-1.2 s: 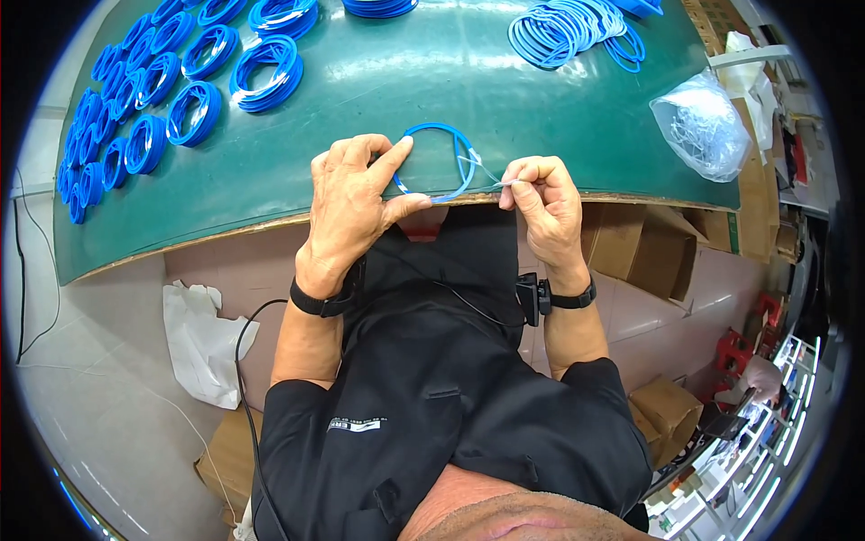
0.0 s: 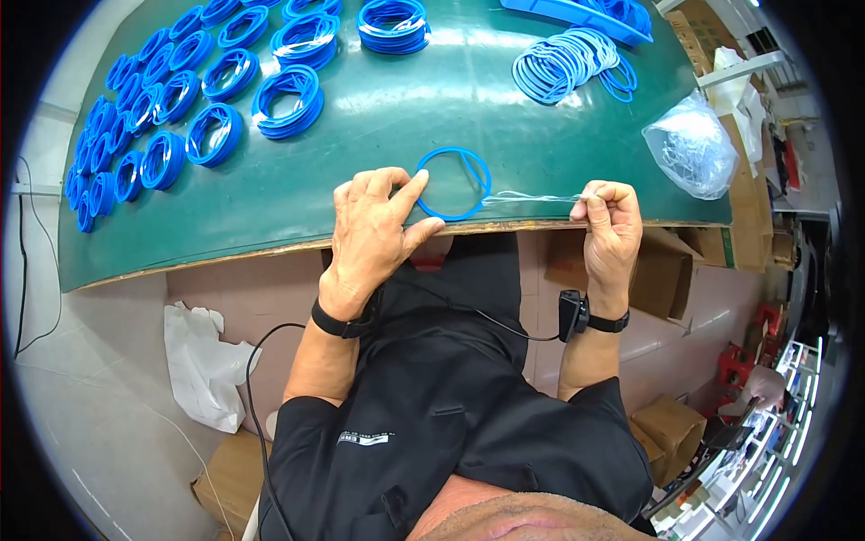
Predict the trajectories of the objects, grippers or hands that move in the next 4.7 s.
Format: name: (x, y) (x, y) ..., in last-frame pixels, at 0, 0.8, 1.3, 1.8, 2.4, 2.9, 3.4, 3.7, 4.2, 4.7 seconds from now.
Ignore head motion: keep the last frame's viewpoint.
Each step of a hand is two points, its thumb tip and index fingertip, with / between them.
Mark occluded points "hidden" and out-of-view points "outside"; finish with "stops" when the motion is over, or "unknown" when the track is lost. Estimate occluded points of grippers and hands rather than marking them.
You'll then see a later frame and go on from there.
blue rubber ring: (453, 184) (444, 187) (445, 187) (448, 186) (454, 199) (446, 143) (309, 79) (284, 98) stops
thin translucent strip: (535, 197) (687, 168) (671, 152) hidden hidden hidden hidden hidden hidden hidden
left hand: (433, 227)/(422, 175) (421, 224)/(413, 177) (422, 226)/(414, 177) (423, 224)/(413, 176) (438, 226)/(425, 184) (429, 202)/(410, 185) (432, 204)/(414, 193) (435, 206)/(417, 196) (438, 208)/(420, 197) (427, 210)/(411, 199)
right hand: (591, 196)/(594, 196) (705, 165)/(705, 168) (678, 149)/(686, 140) (646, 163)/(654, 146) (475, 242)/(474, 228) (468, 179)/(470, 170) (333, 105)/(333, 94) (308, 116)/(308, 102) (309, 130)/(303, 114) (328, 124)/(319, 99)

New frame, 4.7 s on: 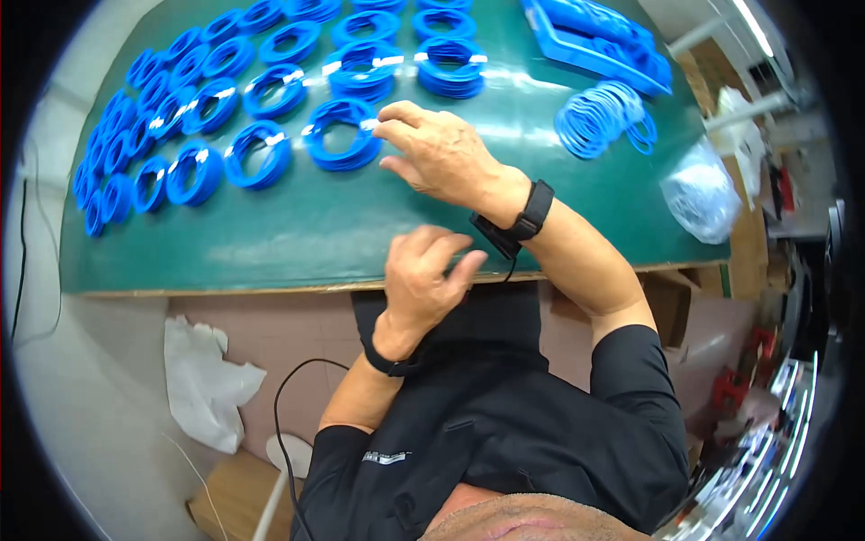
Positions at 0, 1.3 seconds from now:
left hand: (482, 258)/(469, 247) (467, 254)/(456, 236)
right hand: (388, 162)/(382, 135) (516, 233)/(519, 205)

